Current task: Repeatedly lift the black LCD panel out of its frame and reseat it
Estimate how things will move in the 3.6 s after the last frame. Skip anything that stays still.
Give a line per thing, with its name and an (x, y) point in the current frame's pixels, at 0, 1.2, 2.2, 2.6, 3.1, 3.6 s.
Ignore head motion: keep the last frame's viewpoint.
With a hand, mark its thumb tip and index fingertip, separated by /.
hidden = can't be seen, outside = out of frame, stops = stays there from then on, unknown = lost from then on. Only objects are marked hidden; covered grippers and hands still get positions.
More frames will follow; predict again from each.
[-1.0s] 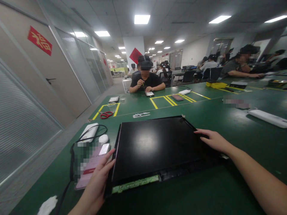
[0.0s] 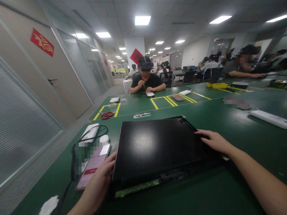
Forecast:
black LCD panel: (160, 145) (160, 144) (160, 143) (161, 139) (165, 137) (186, 122)
left hand: (118, 158)/(123, 149) (122, 161)/(122, 150) (119, 162)/(120, 149) (120, 160)/(120, 146) (115, 158)/(116, 144) (123, 165)/(128, 154)
right hand: (201, 138)/(194, 134) (202, 138)/(194, 134) (200, 136)/(194, 131) (199, 130)/(196, 130) (212, 126)/(200, 129) (226, 124)/(225, 123)

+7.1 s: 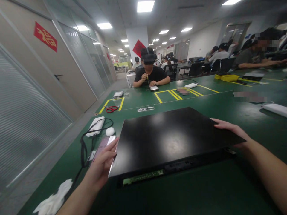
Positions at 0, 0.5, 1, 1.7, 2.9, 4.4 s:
black LCD panel: (170, 137) (162, 138) (165, 139) stops
left hand: (120, 153)/(121, 138) (119, 150)/(118, 135) (125, 149)/(124, 138) (128, 151)/(126, 137) (127, 151)/(125, 137) (129, 154)/(127, 140)
right hand: (214, 126)/(208, 121) (207, 129)/(205, 120) (210, 124)/(206, 121) (209, 125)/(207, 124) (206, 128)/(204, 128) (207, 128)/(205, 130)

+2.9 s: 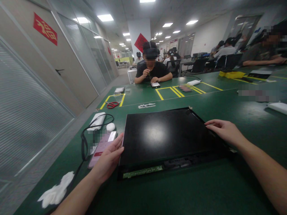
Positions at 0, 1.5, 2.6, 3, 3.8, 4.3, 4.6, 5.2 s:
left hand: (126, 147)/(125, 132) (129, 149)/(127, 136) (130, 157)/(132, 144) (131, 156)/(133, 147) (129, 156)/(131, 147) (129, 157)/(132, 149) (129, 156)/(132, 150) (132, 161)/(135, 152)

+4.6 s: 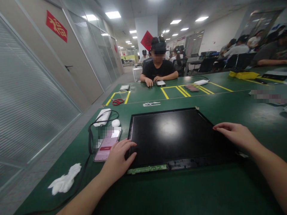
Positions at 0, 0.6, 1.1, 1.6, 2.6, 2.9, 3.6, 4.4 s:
left hand: (133, 153)/(136, 147) (135, 157)/(139, 149) (134, 163)/(137, 159) (131, 162)/(137, 160) (130, 161)/(139, 160) (130, 162)/(139, 161) (128, 148)/(133, 138) (126, 150)/(132, 139)

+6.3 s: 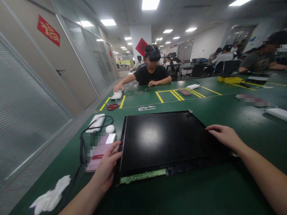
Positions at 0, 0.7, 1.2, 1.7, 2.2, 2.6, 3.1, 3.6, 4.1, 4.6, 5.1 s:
black LCD panel: (167, 139) (166, 137) (166, 137) (166, 137) (166, 137) (167, 134) (167, 131) (174, 126) (193, 117) (229, 109) (235, 111)
left hand: (126, 153)/(120, 143) (130, 152)/(129, 141) (127, 149)/(131, 141) (131, 152)/(132, 140) (129, 152)/(128, 141) (129, 153)/(128, 137) (128, 152)/(127, 136) (127, 152)/(128, 138) (127, 153)/(132, 143) (137, 185)/(144, 157) (138, 187)/(146, 162)
right hand: (209, 130)/(206, 131) (209, 131)/(205, 131) (209, 131)/(205, 131) (209, 131)/(206, 131) (209, 130)/(205, 130) (207, 127)/(205, 126) (208, 126)/(207, 125) (228, 120)/(215, 124) (240, 119)/(227, 114) (249, 123)/(260, 116) (245, 123)/(262, 121)

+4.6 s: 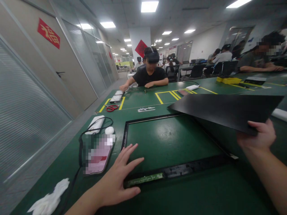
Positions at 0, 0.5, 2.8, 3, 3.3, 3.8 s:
black LCD panel: (229, 110) (234, 111) (192, 117) (182, 127) (172, 136) (164, 132)
left hand: (137, 188)/(144, 160) (138, 190)/(146, 165) (122, 147)/(126, 138) (119, 146)/(126, 137) (121, 152)/(124, 136) (125, 154)/(122, 135)
right hand: (248, 124)/(259, 117) (244, 124)/(262, 122) (237, 124)/(241, 121) unknown

